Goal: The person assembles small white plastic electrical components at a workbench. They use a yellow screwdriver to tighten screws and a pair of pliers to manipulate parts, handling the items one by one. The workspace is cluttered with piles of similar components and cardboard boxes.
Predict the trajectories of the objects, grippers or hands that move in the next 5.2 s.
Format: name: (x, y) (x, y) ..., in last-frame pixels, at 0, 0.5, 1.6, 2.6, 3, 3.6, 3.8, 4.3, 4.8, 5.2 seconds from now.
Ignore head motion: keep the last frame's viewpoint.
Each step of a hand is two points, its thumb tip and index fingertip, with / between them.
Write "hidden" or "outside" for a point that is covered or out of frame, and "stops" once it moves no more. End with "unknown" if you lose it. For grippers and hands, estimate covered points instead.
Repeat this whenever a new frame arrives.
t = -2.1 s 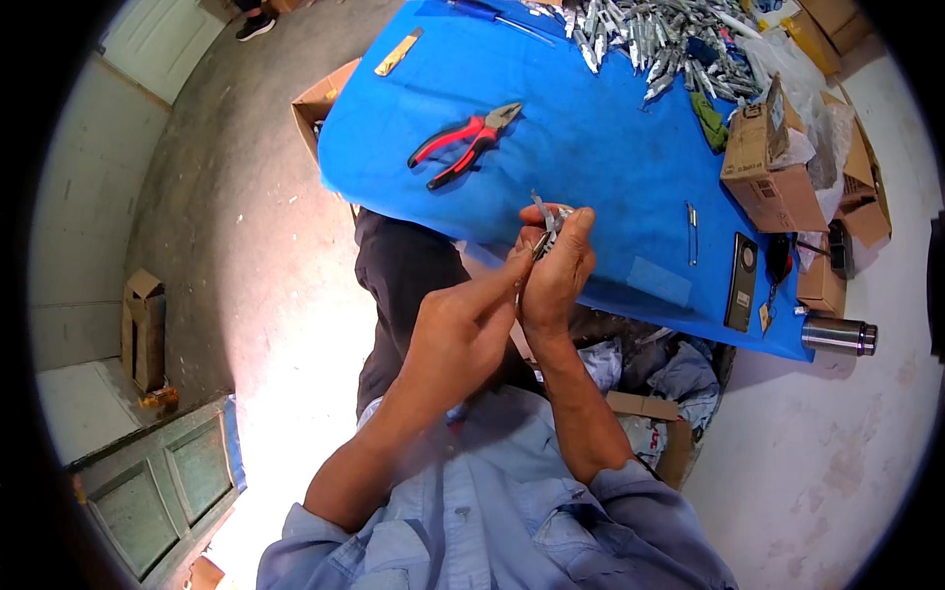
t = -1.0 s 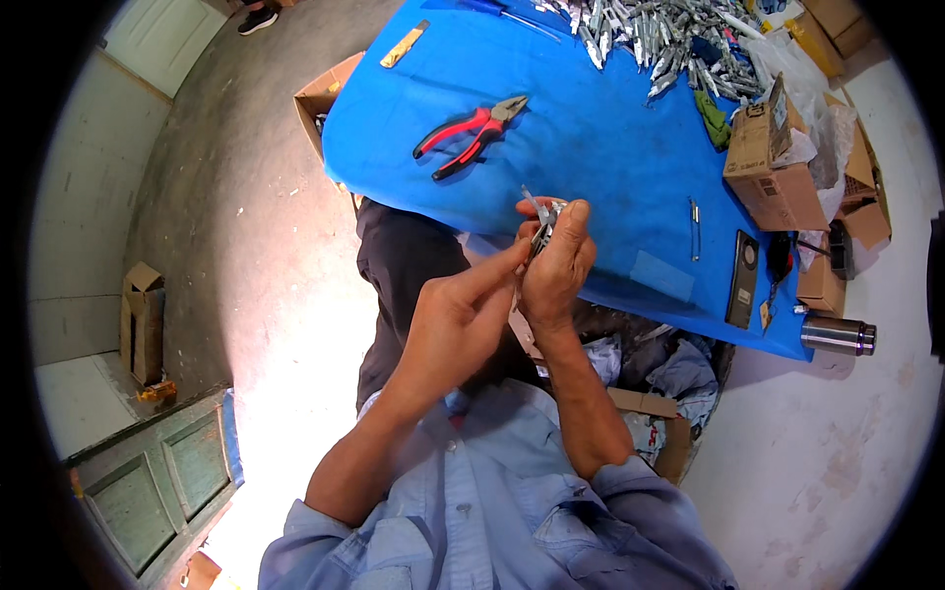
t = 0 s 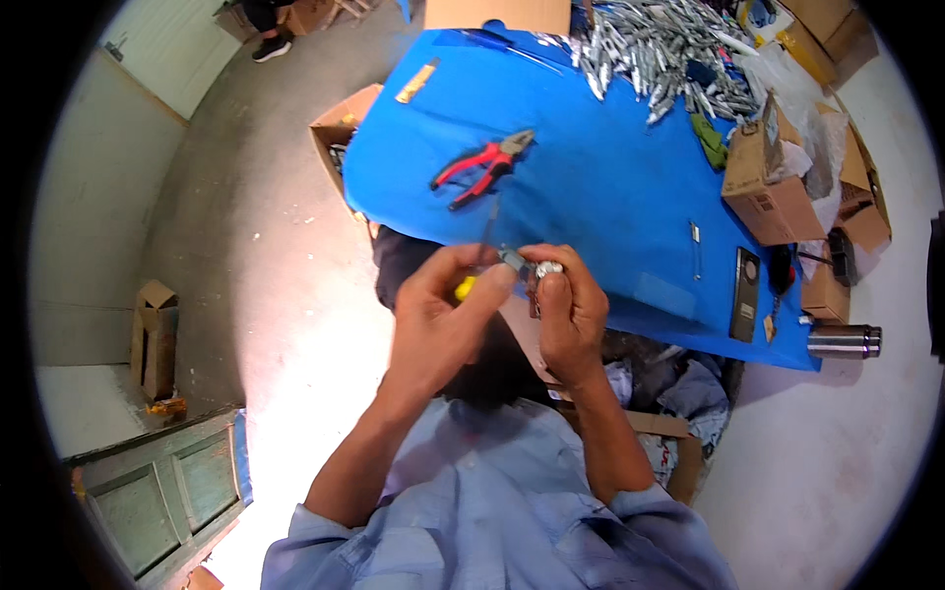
yellow-handled screwdriver: (468, 286) (447, 280) (427, 329) (487, 329) (491, 325) (495, 288) (492, 280) (493, 267) (501, 247) (506, 235)
white plastic component body: (546, 270) (526, 280) (498, 258) (551, 210) (575, 201) (576, 199) (581, 209) (574, 220) (558, 236) (553, 230)
grey metal lever bracket: (530, 280) hidden (471, 315) (519, 271) (529, 252) (520, 210) (521, 211) (518, 215) (524, 211) (532, 205)
grey cylindrical cap with pin: (514, 261) (493, 263) (486, 313) (543, 265) (555, 252) (537, 222) stops
left hand: (504, 270)/(496, 260) (465, 244)/(476, 260) (451, 320)/(450, 319) (474, 371)/(483, 319) (493, 347)/(501, 300) (494, 307)/(504, 270) (489, 296)/(501, 263) (489, 277)/(498, 257) (485, 265)/(492, 250) (489, 252)/(498, 243)
right hand: (542, 267)/(527, 253) (566, 273)/(551, 259) (497, 269)/(480, 246) (560, 209)/(533, 205) (576, 201)/(558, 195) (562, 199)/(564, 200) (559, 211)/(566, 206) (550, 228)/(557, 216) (537, 240)/(549, 227) (537, 235)/(548, 219)

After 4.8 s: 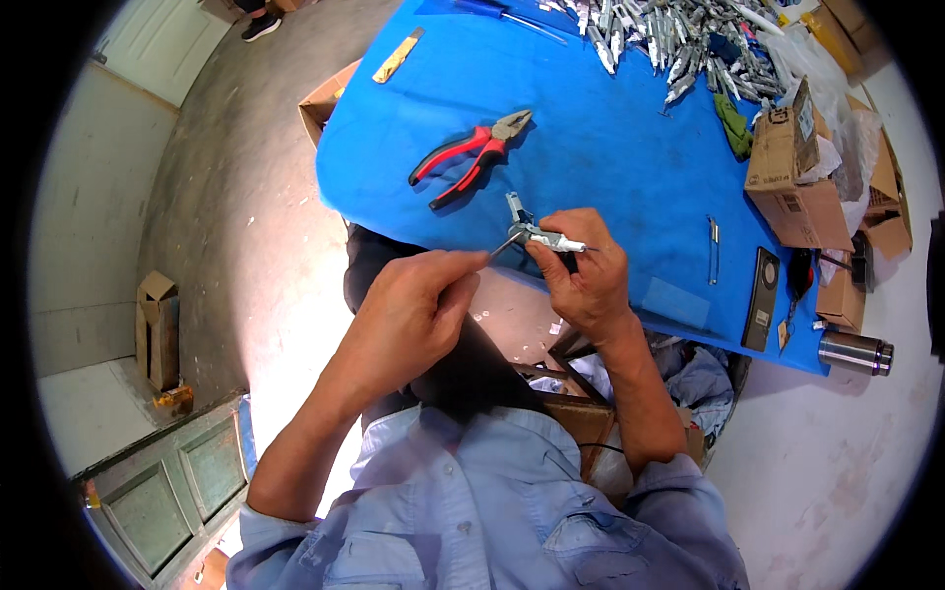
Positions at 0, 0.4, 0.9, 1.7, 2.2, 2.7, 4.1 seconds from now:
yellow-handled screwdriver: (490, 257) (497, 242) (491, 267) (493, 269) (504, 274) (498, 266) (506, 255)
white plastic component body: (558, 242) (552, 234) (570, 252) (589, 220) (558, 241) (551, 239) (551, 234)
grey metal lever bracket: (518, 212) (528, 205) (527, 223) (522, 225) (535, 234) (527, 230) (532, 223)
grey cylindrical cap with pin: (521, 233) (525, 226) (528, 244) (538, 242) (541, 247) (536, 245) (535, 237)
left hand: (471, 279)/(481, 259) (476, 264)/(488, 250) (481, 298)/(487, 270) (478, 292)/(487, 269) (482, 301)/(496, 276) (475, 295)/(491, 272) (473, 282)/(509, 249)
right hand: (533, 245)/(548, 231) (534, 239)/(546, 222) (541, 250)/(557, 243) (561, 230)/(582, 211) (568, 247)/(566, 226) (562, 247)/(556, 225) (559, 244)/(557, 219)

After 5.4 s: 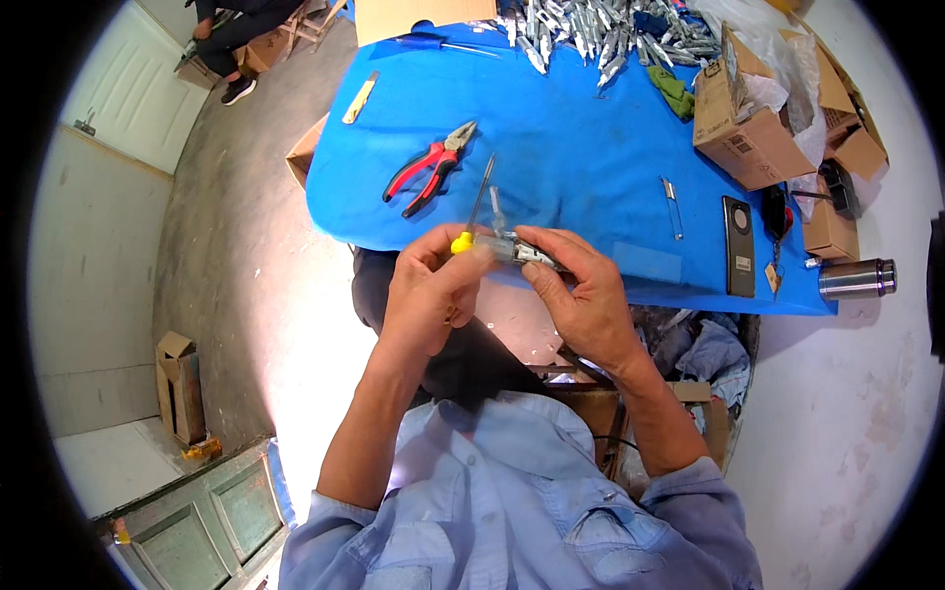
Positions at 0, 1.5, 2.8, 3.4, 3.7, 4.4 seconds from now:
yellow-handled screwdriver: (464, 240) (425, 262) (399, 267) (379, 278) (387, 286) (388, 292)
white plastic component body: (532, 255) (493, 287) (473, 292) stops
grey metal lever bracket: (499, 218) (483, 242) (510, 234) (522, 251) (482, 257) (487, 280)
grey cylindrical cap with pin: (496, 249) (470, 277) (446, 280) (430, 287) (438, 291) (446, 294)
left hand: (484, 249)/(488, 237) (449, 266)/(456, 258) (431, 276)/(424, 260) (414, 283)/(410, 263) (422, 291)/(421, 273) (424, 295)/(423, 277)
right hand: (531, 269)/(524, 234) (500, 295)/(484, 290) (485, 282)/(487, 261) (488, 299)/(491, 274) (482, 311)/(476, 292) (481, 310)/(476, 287)

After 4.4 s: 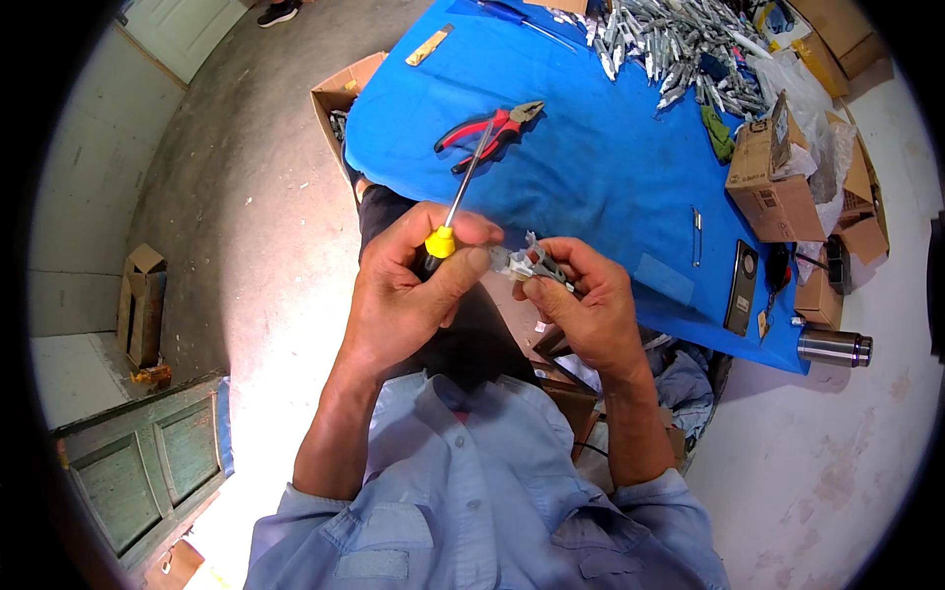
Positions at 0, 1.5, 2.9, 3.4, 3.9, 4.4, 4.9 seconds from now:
yellow-handled screwdriver: (442, 240) (395, 190) (400, 243) (417, 240) (443, 250) (453, 282) (356, 256)
white plastic component body: (523, 267) (484, 207) (479, 273) (492, 272) (531, 275) (550, 236) (415, 251)
grey metal lever bracket: (539, 255) (642, 137) (601, 332) (639, 298) (715, 220) (704, 214) (704, 214)
grey cylindrical cap with pin: (499, 258) (439, 197) (437, 255) (451, 255) (487, 260) (509, 274) (452, 315)
left hand: (482, 253)/(484, 234) (426, 191)/(427, 181) (422, 244)/(427, 231) (440, 244)/(444, 232) (473, 251)/(473, 235) (496, 283)/(484, 272) (393, 257)/(394, 227)
right hand: (528, 283)/(524, 260) (633, 156)/(635, 159) (629, 344)/(622, 340) (678, 302)/(665, 305) (726, 246)/(730, 231) (536, 273)/(519, 238) (465, 262)/(418, 270)

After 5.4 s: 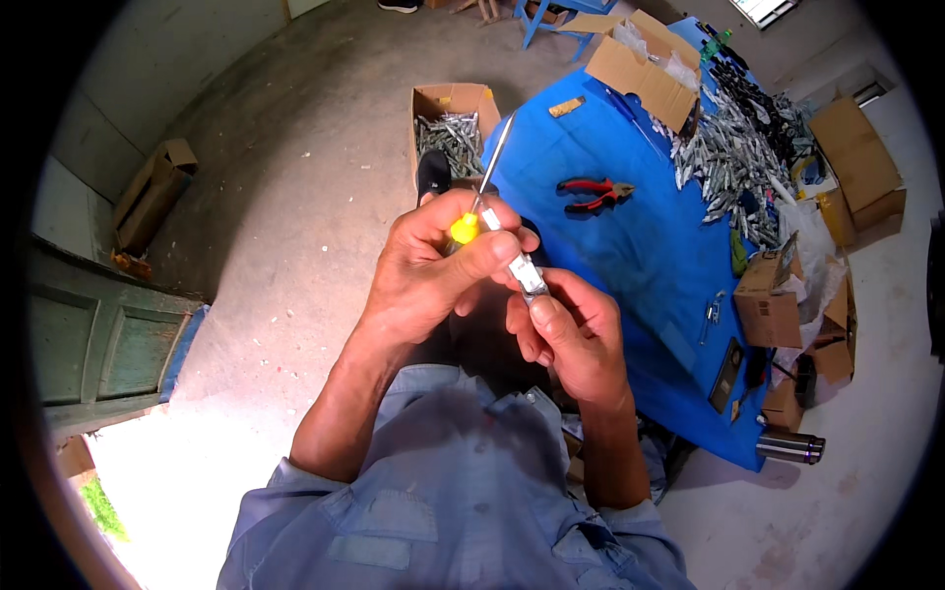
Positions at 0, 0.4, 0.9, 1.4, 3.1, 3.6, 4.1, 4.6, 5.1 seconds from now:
yellow-handled screwdriver: (465, 227) (423, 244) (415, 245) (420, 245) (447, 285) (448, 293) (455, 290) (435, 291) (438, 331)
white plastic component body: (515, 260) (483, 265) (480, 267) (484, 279) (507, 283) (507, 284) (509, 269) (494, 285) (489, 325)
grey cylindrical cap with pin: (537, 296) (530, 301) (537, 309) (535, 320) (542, 292) (539, 294) (538, 280) (522, 291) (516, 331)
left hand: (513, 235)/(509, 226) (461, 248)/(465, 238) (450, 244)/(461, 236) (461, 247)/(466, 244) (490, 298)/(485, 279) (500, 299)/(482, 280) (501, 281)/(490, 270) (487, 299)/(474, 283) (478, 337)/(479, 307)
right hand: (539, 299)/(510, 281) (512, 312)/(515, 275) (512, 308)/(527, 278) (508, 319)/(530, 297) (550, 284)/(524, 279) (548, 290)/(532, 271) (555, 275)/(536, 259) (533, 286)/(516, 273) (500, 347)/(510, 346)

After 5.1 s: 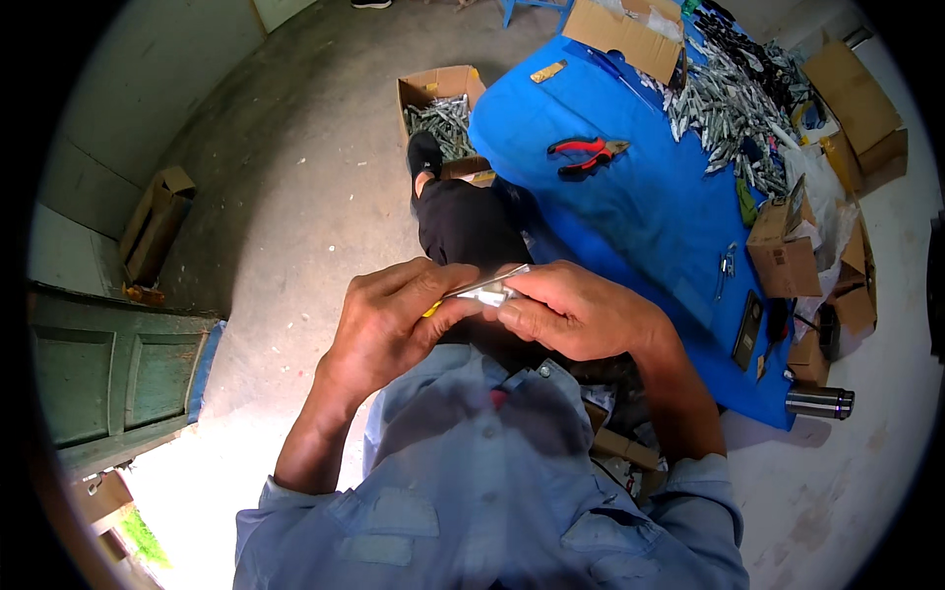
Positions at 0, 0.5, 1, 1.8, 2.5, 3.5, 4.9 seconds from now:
yellow-handled screwdriver: (433, 307) (431, 303) (433, 303) (405, 271) (418, 248) (435, 250) (437, 247)
white plastic component body: (484, 295) (479, 285) (481, 274) (448, 255) (456, 240) (483, 248) (487, 232)
grey cylindrical cap with pin: (514, 298) (510, 285) (511, 279) (544, 261) (508, 271) (516, 280) (512, 280)
left hand: (475, 308)/(472, 277) (472, 296)/(466, 271) (476, 288)/(461, 263) (464, 271)/(447, 253) (474, 250)/(458, 247) (491, 257)/(481, 245) (500, 244)/(485, 236)
right hand: (498, 316)/(511, 314) (490, 300)/(507, 304) (490, 291)/(489, 290) (515, 268)/(527, 245) (495, 291)/(498, 256) (509, 302)/(499, 263) (524, 284)/(504, 269)

